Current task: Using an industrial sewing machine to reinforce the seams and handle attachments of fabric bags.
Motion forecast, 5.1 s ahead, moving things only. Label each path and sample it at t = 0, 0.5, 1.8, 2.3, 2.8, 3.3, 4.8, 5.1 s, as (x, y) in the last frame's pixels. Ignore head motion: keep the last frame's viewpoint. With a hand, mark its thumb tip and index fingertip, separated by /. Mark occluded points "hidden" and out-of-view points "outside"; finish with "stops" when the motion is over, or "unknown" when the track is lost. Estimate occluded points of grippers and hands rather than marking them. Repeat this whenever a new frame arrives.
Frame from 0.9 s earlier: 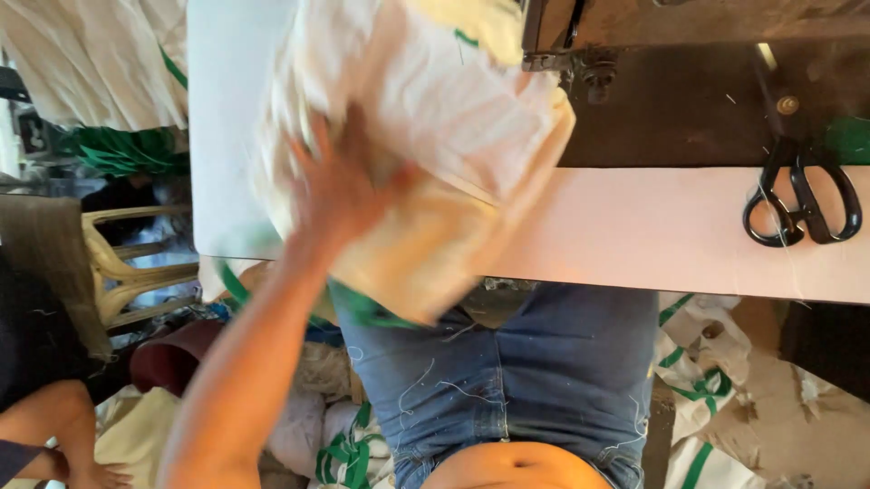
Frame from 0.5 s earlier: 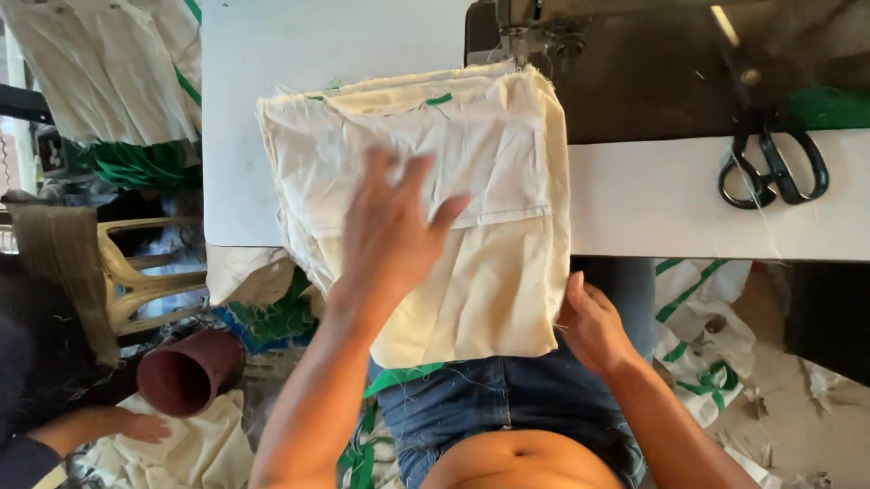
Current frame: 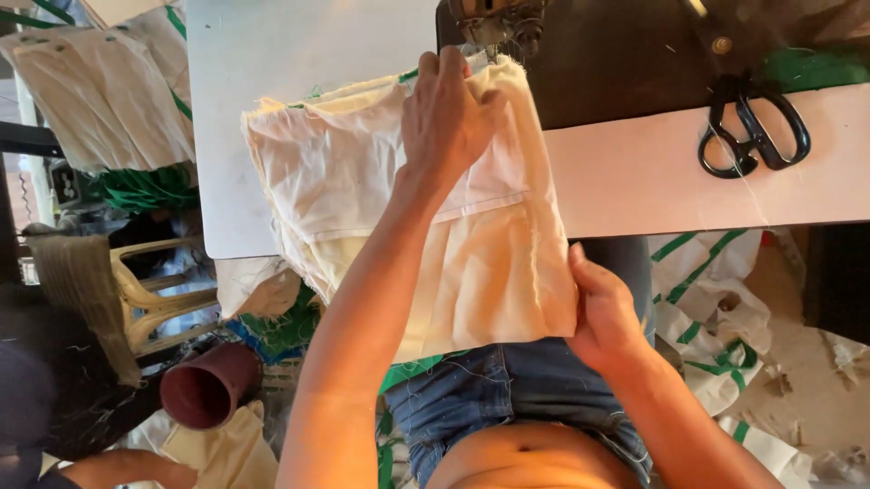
cream fabric bag with green handles: (421, 211) (408, 199) (401, 188) (408, 182) (404, 193) stops
left hand: (478, 97)/(464, 80) (452, 73)/(449, 60) (322, 185)/(299, 146) (390, 184)/(350, 86) (468, 82)/(462, 57) (462, 80)/(451, 55) (477, 142)/(482, 138) (479, 142)/(483, 139)
right hand: (576, 250)/(544, 259) (502, 296)/(524, 313) (492, 283)/(504, 292) (499, 289)/(523, 308) (506, 291)/(528, 309) (473, 309)/(487, 318) (519, 264)/(537, 216) (518, 270)/(524, 208)

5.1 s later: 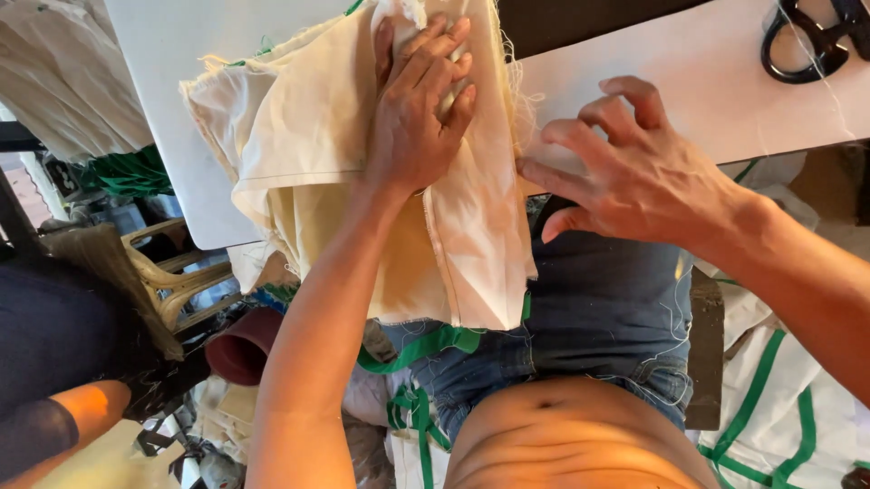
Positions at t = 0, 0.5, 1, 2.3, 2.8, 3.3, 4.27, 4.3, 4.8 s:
cream fabric bag with green handles: (374, 163) (373, 159) (371, 159) (334, 104) (334, 112) (322, 80) (320, 70) (322, 71) (337, 89)
left hand: (465, 82)/(470, 77) (466, 80)/(471, 73) (467, 78)/(472, 66) (460, 35)/outside (453, 81)/(468, 60) (454, 36)/(461, 29) (463, 33)/(461, 17) (467, 38)/(463, 12) (468, 94)/(469, 36)
right hand: (528, 239)/(529, 162) (532, 244)/(525, 164) (527, 252)/(524, 154) (503, 183)/(494, 107) (500, 208)/(507, 113) (499, 160)/(495, 69) (501, 117)/(480, 11) (497, 121)/(477, 9) (523, 168)/(489, 107)

